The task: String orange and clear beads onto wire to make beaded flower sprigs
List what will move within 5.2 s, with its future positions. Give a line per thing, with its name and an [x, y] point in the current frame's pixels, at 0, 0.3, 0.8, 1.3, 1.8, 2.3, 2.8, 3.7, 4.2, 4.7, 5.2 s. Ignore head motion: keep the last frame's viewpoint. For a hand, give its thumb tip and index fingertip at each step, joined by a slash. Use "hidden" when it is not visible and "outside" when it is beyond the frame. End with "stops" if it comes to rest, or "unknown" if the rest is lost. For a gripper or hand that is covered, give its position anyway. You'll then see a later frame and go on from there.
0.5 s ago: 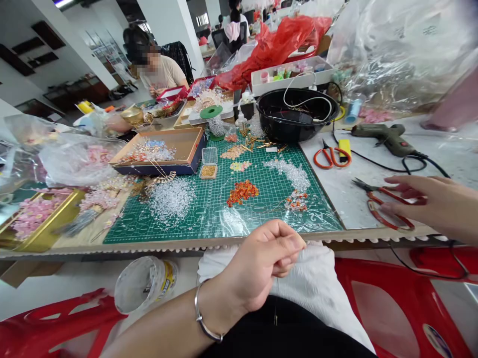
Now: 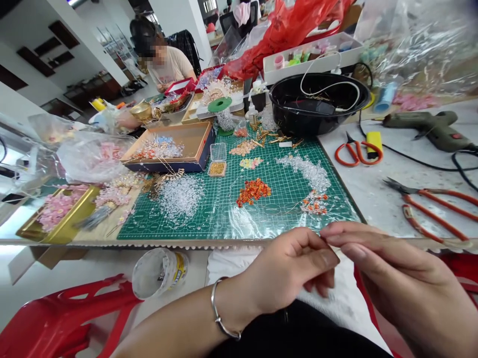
thin beading wire: [326, 242] [322, 242] [318, 242] [349, 302] [361, 329] [352, 330] [347, 327] [343, 329] [351, 332] [353, 339] [350, 338]
orange beads: hidden hidden [244, 190] [328, 288] [340, 312] [332, 309] [327, 309] [326, 313] [334, 321] [335, 325] [333, 325]
left hand: [346, 251]/[331, 263] [240, 192]/[243, 190] [246, 191]/[248, 188] [343, 300]/[336, 282] [353, 330]/[351, 308] [350, 332]/[336, 306] [345, 329]/[337, 309] [351, 345]/[330, 308] [344, 332]/[340, 311] [341, 331]/[341, 315] [340, 335]/[336, 314]

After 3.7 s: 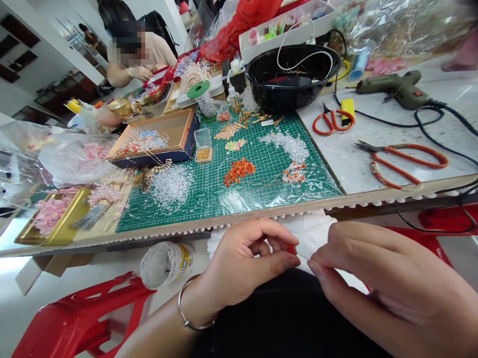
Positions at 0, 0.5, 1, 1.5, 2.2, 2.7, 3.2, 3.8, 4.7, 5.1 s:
thin beading wire: [304, 257] [309, 257] [308, 259] [308, 261] [303, 259] [303, 258] [301, 261] [326, 228] [329, 231] [331, 233]
orange beads: [292, 250] [297, 252] [295, 253] [295, 255] [292, 255] [293, 255] [298, 259] hidden hidden hidden
left hand: [308, 265]/[297, 246] [303, 257]/[303, 245] [300, 256]/[300, 245] [300, 260]/[298, 247] [299, 262]/[296, 249] [301, 260]/[296, 248] [305, 264]/[300, 251] [329, 226]/[322, 233] [279, 139]/[280, 146] [309, 205]/[302, 207]
right hand: [320, 263]/[314, 277] [326, 261]/[322, 279] [326, 261]/[322, 282] [325, 262]/[322, 284] [325, 262]/[314, 272] [323, 268]/[326, 288] [318, 264]/[313, 277] [337, 230]/[340, 244] [324, 201]/[330, 216] [339, 238]/[343, 250]

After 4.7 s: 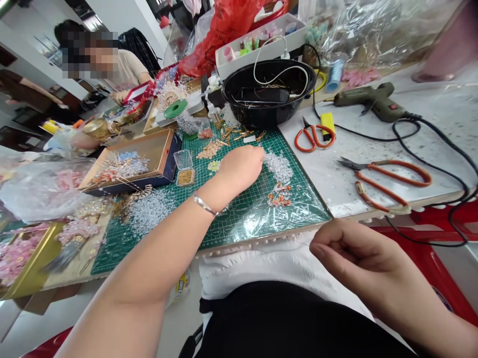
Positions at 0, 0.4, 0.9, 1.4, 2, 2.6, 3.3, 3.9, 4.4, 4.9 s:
thin beading wire: [316, 294] [318, 297] [311, 325] [308, 331] [312, 332] [312, 274] hidden hidden hidden [317, 319]
clear bead: hidden [285, 268] [293, 312] [293, 314] [303, 325] hidden hidden hidden hidden hidden
left hand: [259, 163]/[262, 170] [288, 270]/[282, 268] [298, 315]/[284, 293] [297, 312]/[281, 290] [311, 330]/[294, 305] [269, 202]/[273, 209] [265, 171]/[269, 178] [258, 173]/[261, 180] [265, 188]/[269, 180] [299, 297]/[292, 291]
right hand: [309, 244]/[318, 262] [327, 305]/[332, 326] [328, 332]/[326, 353] [330, 335]/outside [328, 345]/outside [305, 281]/[309, 282] [309, 252]/[311, 267] [315, 273]/[328, 294] [338, 291]/[345, 310] [335, 323]/[336, 352]

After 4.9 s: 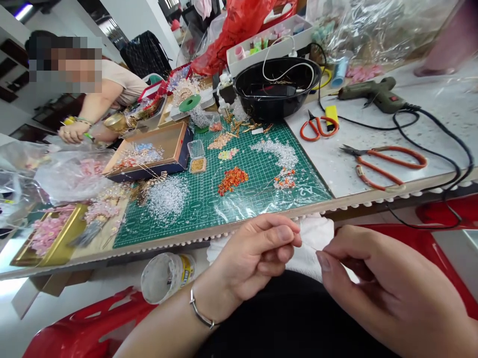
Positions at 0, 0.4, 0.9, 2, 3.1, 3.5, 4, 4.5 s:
thin beading wire: [314, 251] [314, 250] [316, 247] hidden [308, 246] [305, 248] [302, 260] hidden
left hand: [300, 232]/[295, 233] [307, 236]/[300, 237] [311, 235]/[303, 233] [271, 152]/[273, 159] [308, 247]/[301, 238] [309, 254]/[302, 243] [294, 256]/[280, 260] [261, 243]/[263, 236]
right hand: [328, 252]/[328, 269] [328, 251]/[329, 268] [332, 250]/[335, 267] [322, 218]/[326, 229] [321, 247]/[320, 263] [313, 250]/[314, 262] [307, 261]/[310, 273] unknown

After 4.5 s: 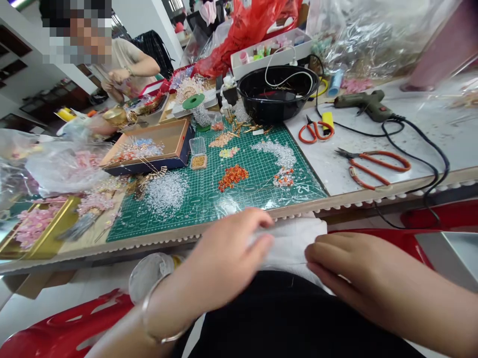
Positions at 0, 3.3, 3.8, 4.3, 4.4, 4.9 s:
thin beading wire: hidden hidden hidden hidden [300, 201] [308, 219]
left hand: [263, 231]/[264, 226] [288, 198]/[283, 203] [267, 148]/[264, 144] [292, 180]/[286, 181] [294, 188]/[286, 191] [296, 206]/[279, 190]

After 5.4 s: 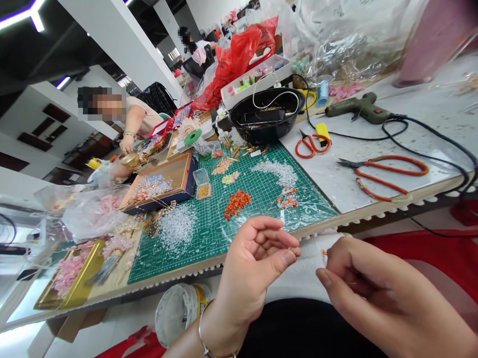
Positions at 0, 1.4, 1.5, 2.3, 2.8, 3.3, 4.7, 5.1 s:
thin beading wire: [314, 266] [313, 247] [316, 242] [319, 263] [297, 271] [288, 260] [301, 268] [296, 273]
orange beads: [324, 253] [313, 258] [313, 251] [319, 264] hidden hidden hidden hidden
orange beads: hidden hidden hidden hidden hidden hidden [289, 256] [292, 271]
left hand: [301, 255]/[281, 229] [276, 181]/[278, 185] [282, 183]/[282, 186] [314, 255]/[304, 260] [292, 274]/[304, 278] [235, 213]/[240, 214] [294, 260]/[281, 256] [300, 282]/[290, 267]
right hand: [310, 270]/[348, 301] [312, 224]/[330, 253] [319, 224]/[336, 254] [317, 257]/[339, 296] [291, 266]/[298, 287] [284, 249]/[310, 273] [301, 262]/[333, 295] [292, 267]/[315, 296]

